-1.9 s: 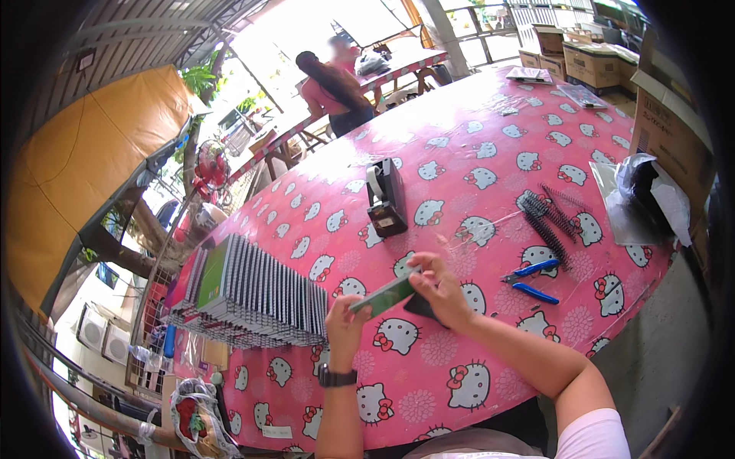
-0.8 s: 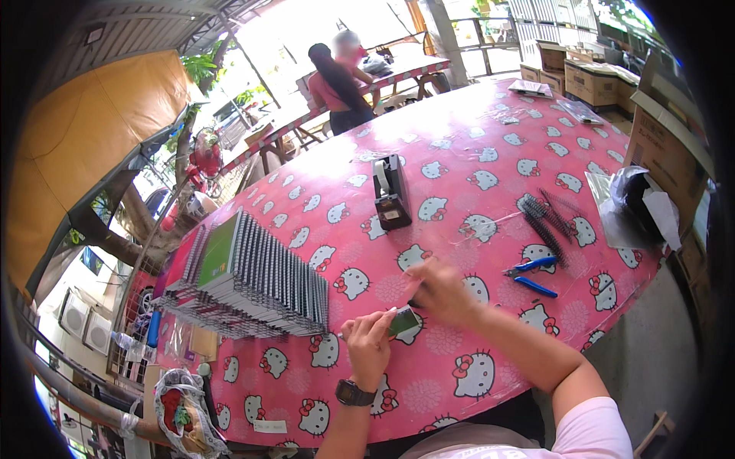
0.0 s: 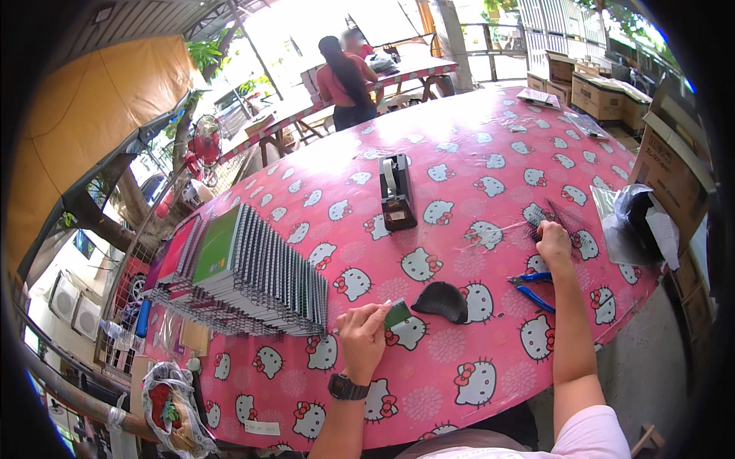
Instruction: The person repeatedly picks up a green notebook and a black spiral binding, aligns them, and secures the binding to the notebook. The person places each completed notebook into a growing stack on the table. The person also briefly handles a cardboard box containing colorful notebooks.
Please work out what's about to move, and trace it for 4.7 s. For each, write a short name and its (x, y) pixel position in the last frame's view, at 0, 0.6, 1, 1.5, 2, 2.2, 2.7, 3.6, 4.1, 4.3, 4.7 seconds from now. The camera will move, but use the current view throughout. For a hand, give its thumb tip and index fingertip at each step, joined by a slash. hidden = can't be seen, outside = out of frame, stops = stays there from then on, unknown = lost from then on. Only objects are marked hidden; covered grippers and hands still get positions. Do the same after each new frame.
green notebook: (381, 318) (377, 320) (374, 321) (375, 320) (381, 327) (380, 326) (374, 328) (372, 333) (382, 335) stops
black spiral binding coil: (544, 233) (492, 251) (412, 289) (416, 301) (448, 287) (447, 279) (411, 318) (429, 326) (451, 332) (454, 345) (453, 336)
black curved binding tool: (442, 302) (442, 302) (442, 302) (442, 302) (442, 302) (442, 302) (442, 302) (449, 279) (433, 284) (411, 312) (412, 315)
left hand: (381, 316)/(387, 303) (379, 315)/(378, 303) (383, 317)/(380, 304) (381, 315)/(376, 306) (387, 319)/(384, 312) (387, 318)/(383, 312) (398, 323)/(389, 314) (400, 327)/(391, 322) (396, 334)/(383, 326) (398, 333)/(386, 325) (397, 333)/(385, 313)
right hand: (541, 242)/(540, 233) (499, 249)/(480, 235) (426, 292)/(395, 282) (410, 306)/(407, 298) (417, 305)/(408, 302) (416, 308)/(408, 306) (410, 318)/(392, 302) (455, 290)/(452, 267) (441, 300)/(424, 287) (421, 316)/(410, 313) (413, 319)/(405, 311)

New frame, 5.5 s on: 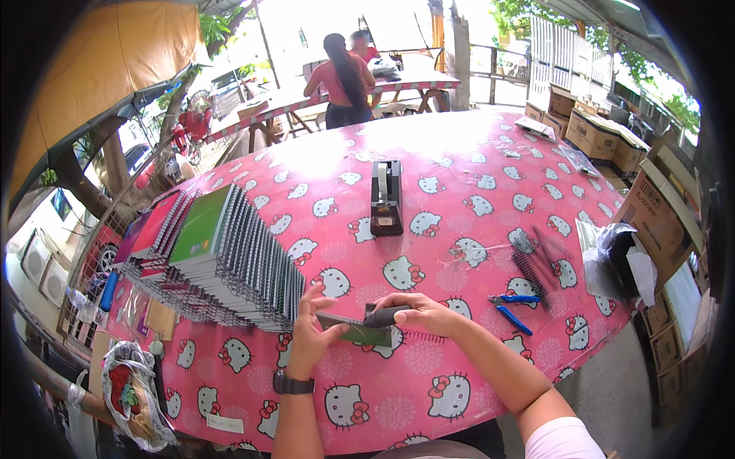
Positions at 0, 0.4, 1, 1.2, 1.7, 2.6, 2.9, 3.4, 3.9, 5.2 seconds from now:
green notebook: (356, 332) (372, 337) (376, 335) (375, 339) (386, 336) (356, 352) (361, 344) (333, 341) (298, 354) (216, 219)
black spiral binding coil: (416, 335) (419, 344) (406, 331) (395, 341) (389, 320) (353, 332) (339, 332) (316, 331) (292, 330) (241, 220)
black curved binding tool: (386, 316) (388, 314) (386, 309) (383, 312) (416, 293) stops
left hand: (354, 327)/(331, 289) (352, 326)/(347, 305) (346, 322)/(349, 310) (348, 322)/(351, 304) (356, 322)/(359, 307) (333, 338)/(330, 329) (335, 333)/(331, 327) (331, 333)/(319, 330) (289, 331)/(271, 333) (170, 234)/(181, 225)
right hand: (389, 318)/(378, 314) (390, 315)/(383, 311) (390, 314)/(380, 313) (384, 318)/(380, 313) (392, 305)/(398, 273) (339, 348)/(343, 324) (339, 340)/(348, 320) (335, 335)/(334, 325) (286, 329)/(290, 316) (236, 173)/(232, 181)

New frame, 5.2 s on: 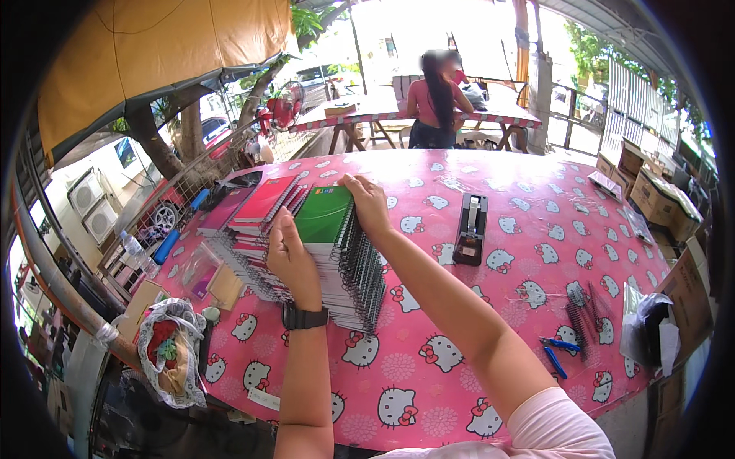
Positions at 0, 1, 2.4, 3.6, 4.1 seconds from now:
green notebook: (323, 215) (329, 200) stops
left hand: (280, 218)/(287, 212) (542, 389)/(567, 368) (404, 362)/(387, 344) (400, 350)/(387, 346) unknown
right hand: (347, 176)/(340, 183) (588, 377)/(585, 374) (673, 350)/(661, 300) unknown

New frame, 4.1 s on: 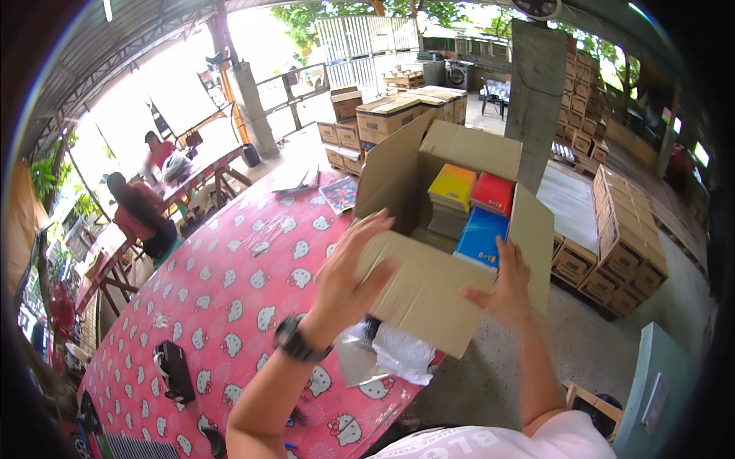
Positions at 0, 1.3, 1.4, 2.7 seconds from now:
stack of yellow-orange notebooks: (452, 189) (452, 186) (451, 187) (283, 345)
left hand: (384, 259)/(377, 224) (445, 184)/(445, 194) (443, 185)/(443, 196) (265, 383)/(276, 352)
right hand: (461, 289)/(502, 235) (452, 298)/(478, 254) (452, 298)/(478, 254) (355, 373)/(352, 324)

